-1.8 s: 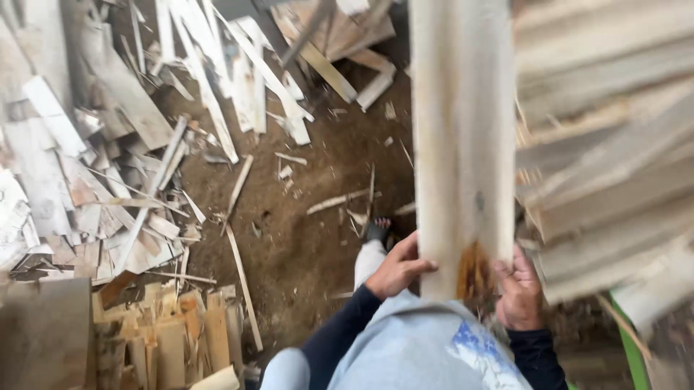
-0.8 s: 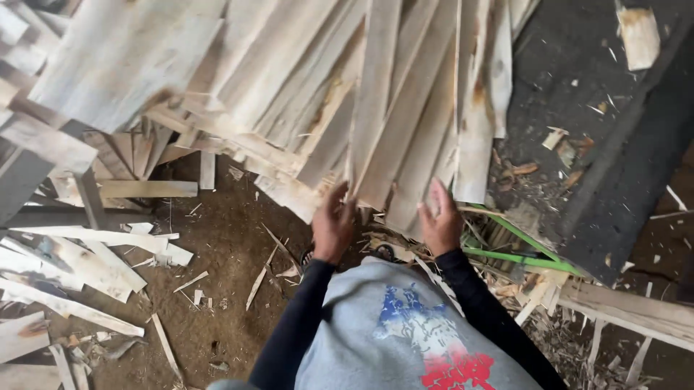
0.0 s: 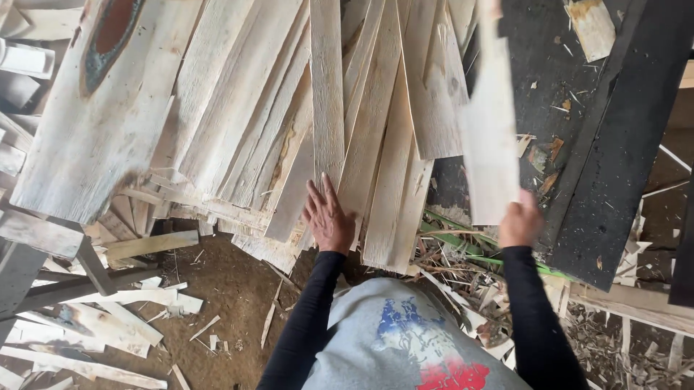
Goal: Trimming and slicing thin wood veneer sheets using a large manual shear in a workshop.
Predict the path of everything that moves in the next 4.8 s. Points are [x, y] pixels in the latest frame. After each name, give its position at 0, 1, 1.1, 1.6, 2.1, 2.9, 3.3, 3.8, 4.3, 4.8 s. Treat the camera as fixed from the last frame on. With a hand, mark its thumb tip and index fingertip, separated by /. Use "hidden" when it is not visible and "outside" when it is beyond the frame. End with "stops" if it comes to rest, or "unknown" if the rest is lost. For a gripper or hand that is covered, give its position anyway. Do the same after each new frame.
ragged veneer strip with dark and orange streak: [491, 119] [505, 156] stops
forked veneer piece with orange stain: [434, 87] [507, 66] [516, 79] stops
bundle of long narrow veneer strips: [352, 119] [337, 117] [339, 108] [375, 110] [340, 116] [372, 137] [340, 131] [242, 158] hidden hidden
left hand: [354, 214]/[320, 174] [338, 204]/[313, 169] [346, 200]/[324, 169] [370, 193]/[352, 177] [357, 199]/[365, 204] [381, 267]/[390, 256] [355, 193]/[355, 184] [244, 198]/[233, 197] [306, 236]/[301, 208] [437, 296]/[429, 277]
right hand: [515, 203]/[514, 190] [529, 128]/[546, 125] [479, 160]/[492, 154] [393, 197]/[406, 179] [387, 218]/[389, 194] [392, 194]/[391, 178] [386, 236]/[385, 206] [337, 264]/[329, 230] [315, 294]/[303, 280] [400, 279]/[395, 266]

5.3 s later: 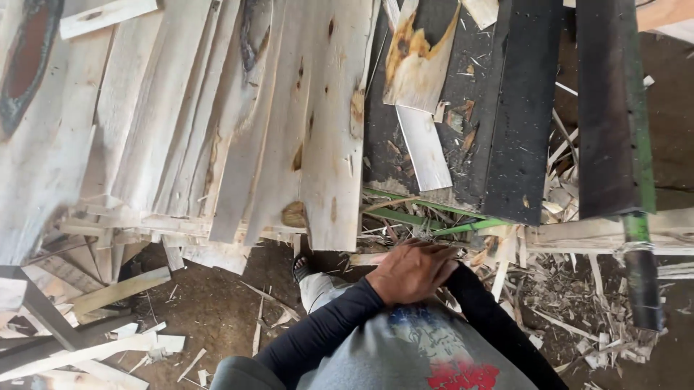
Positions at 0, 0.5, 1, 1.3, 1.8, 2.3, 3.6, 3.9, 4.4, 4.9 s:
ragged veneer strip with dark and orange streak: [420, 135] [420, 135] [430, 129] [416, 84] [482, 76] [495, 151] [429, 125] [508, 90] [492, 156] [452, 177]
left hand: [451, 273]/[452, 253] [465, 230]/[468, 213] [405, 218]/[410, 205] [395, 167]/[377, 154] [432, 192]/[425, 194] [437, 262]/[437, 261] unknown
right hand: [418, 252]/[414, 242] [410, 204]/[408, 197] [426, 179]/[439, 164] [431, 177]/[426, 165] [448, 207]/[439, 193] [523, 261]/[511, 245] [533, 7]/[536, 6] outside [556, 92]/[551, 93] [564, 225]/[548, 219]

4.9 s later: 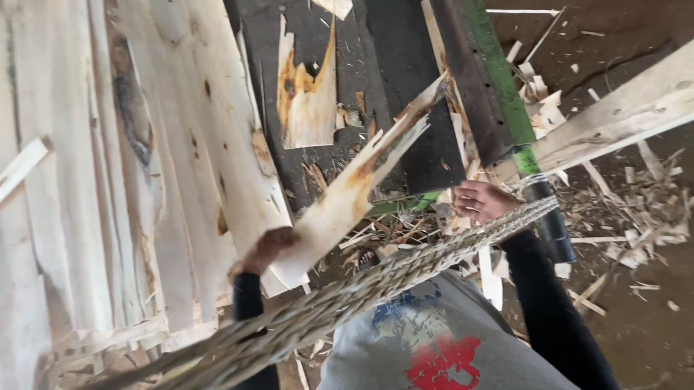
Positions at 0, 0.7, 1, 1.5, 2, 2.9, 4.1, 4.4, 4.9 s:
ragged veneer strip with dark and orange streak: [352, 184] [351, 136] [348, 149] [291, 134] [360, 131] [408, 124] [432, 122] [429, 116] [424, 114]
short narrow pale veneer strip: [396, 152] [396, 137] [374, 132] [335, 123] [301, 136] stops
left hand: [294, 243]/[300, 239] [298, 138]/[296, 145] [295, 148]/[292, 152] [249, 152]/[248, 154] [327, 150]/[332, 147] [390, 123]/[382, 120] [425, 137]/[411, 121] [419, 135]/[408, 114] [416, 132]/[401, 115]
right hand: [478, 185]/[465, 182] [548, 223]/[549, 201] [491, 236]/[507, 220] [521, 230]/[535, 219] [518, 231]/[526, 212] [539, 224]/[543, 206] [508, 234]/[517, 213] [507, 239]/[515, 219] [477, 238]/[488, 216]

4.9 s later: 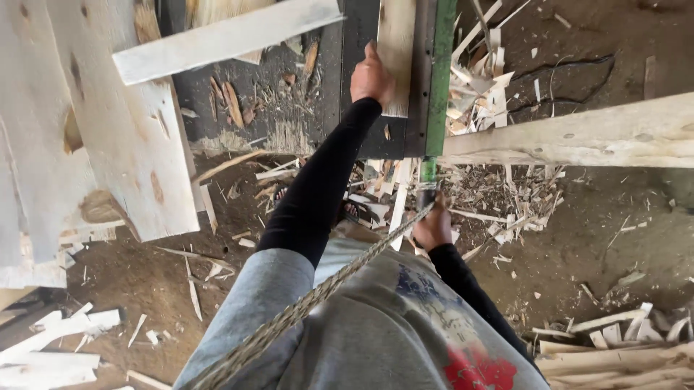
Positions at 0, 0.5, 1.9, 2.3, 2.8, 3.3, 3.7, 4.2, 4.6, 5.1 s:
ragged veneer strip with dark and orange streak: [397, 54] [305, 44] hidden hidden hidden hidden hidden hidden hidden hidden
short narrow pale veneer strip: [228, 39] [228, 39] [286, 32] [291, 46] [303, 51] [351, 65] [344, 70] [405, 40] [411, 22] [407, 35]
left hand: [382, 74]/[370, 46] [326, 76]/[307, 69] [201, 74]/[200, 69] [262, 111]/[259, 111] [281, 146]/[279, 128] [355, 160]/[335, 134] [356, 165]/[341, 142] [387, 128]/[384, 105] [391, 118]/[393, 92] [393, 114]/[392, 89]
right hand: [412, 213]/[430, 193] [424, 221]/[442, 207] [469, 230]/[482, 216] [457, 233]/[466, 220] [469, 235]/[476, 223] [458, 244]/[465, 230] [453, 246]/[465, 223] [462, 240]/[470, 217] [442, 233]/[457, 206] [421, 220]/[434, 203]

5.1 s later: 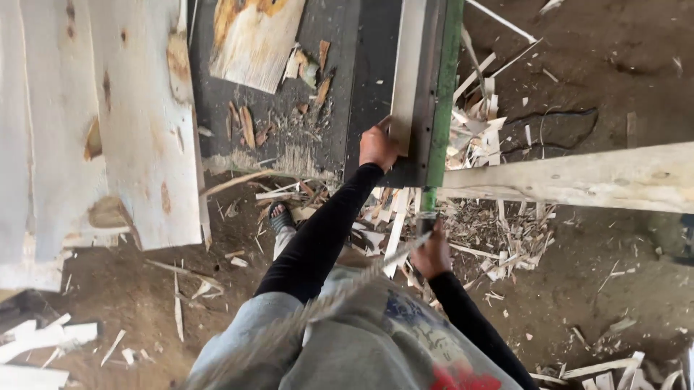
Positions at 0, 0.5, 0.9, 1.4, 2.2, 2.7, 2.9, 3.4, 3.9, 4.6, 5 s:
forked veneer piece with orange stain: [256, 35] [256, 35] [256, 35] [256, 35] [285, 40] [295, 38] [295, 44] [258, 40] [181, 104] [140, 140] [154, 152]
short narrow pale veneer strip: [408, 70] [361, 101] [304, 134] outside hidden hidden hidden hidden hidden hidden hidden
left hand: [392, 140]/[392, 117] [343, 187]/[344, 172] [302, 223]/[301, 205] outside [161, 250]/[179, 237] [216, 219]/[218, 204] [224, 215]/[228, 202] [232, 198]/[233, 181] [239, 173]/[239, 155] [169, 185]/[193, 177] [173, 193]/[195, 182]
right hand: [416, 243]/[429, 227] [421, 253]/[433, 242] [476, 245]/[462, 227] [308, 195]/[309, 184] [311, 100]/[314, 72] [300, 94]/[344, 58] [302, 92]/[350, 56] [281, 92]/[292, 83] [220, 185]/[225, 160] [231, 205]/[234, 184] [239, 213]/[245, 188]

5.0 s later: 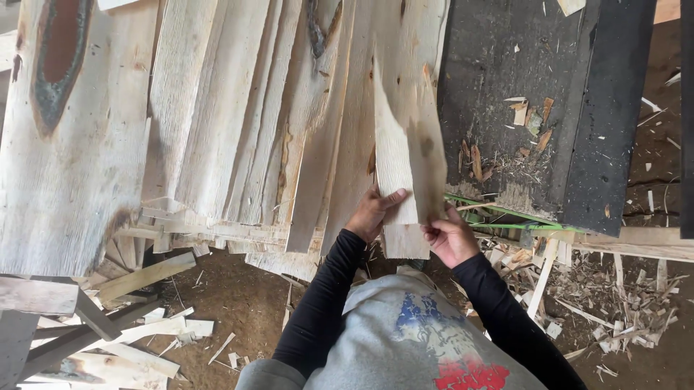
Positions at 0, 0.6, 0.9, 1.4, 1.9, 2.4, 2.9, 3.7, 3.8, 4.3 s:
bunch of wide knotted veneer sheets: [360, 108] [360, 108] [374, 83] [389, 95] [393, 90] [408, 94] [441, 93] [471, 106] [473, 109] [477, 121]
left hand: [402, 189]/[402, 183] [334, 197]/[319, 177] [316, 195]/[289, 170] [330, 198]/[331, 195] [314, 174]/[349, 177] [368, 179]/[374, 172] [461, 192]/[452, 192] [420, 214]/[420, 205] [417, 214]/[419, 208] [421, 219]/[422, 210]
right hand: [436, 219]/[436, 199] [463, 190]/[470, 176] [415, 220]/[442, 200] [433, 225]/[463, 202] [396, 238]/[415, 205] [381, 245]/[407, 208] [418, 235]/[425, 226] [443, 241]/[442, 229] [443, 240]/[441, 231] [468, 248]/[482, 240]

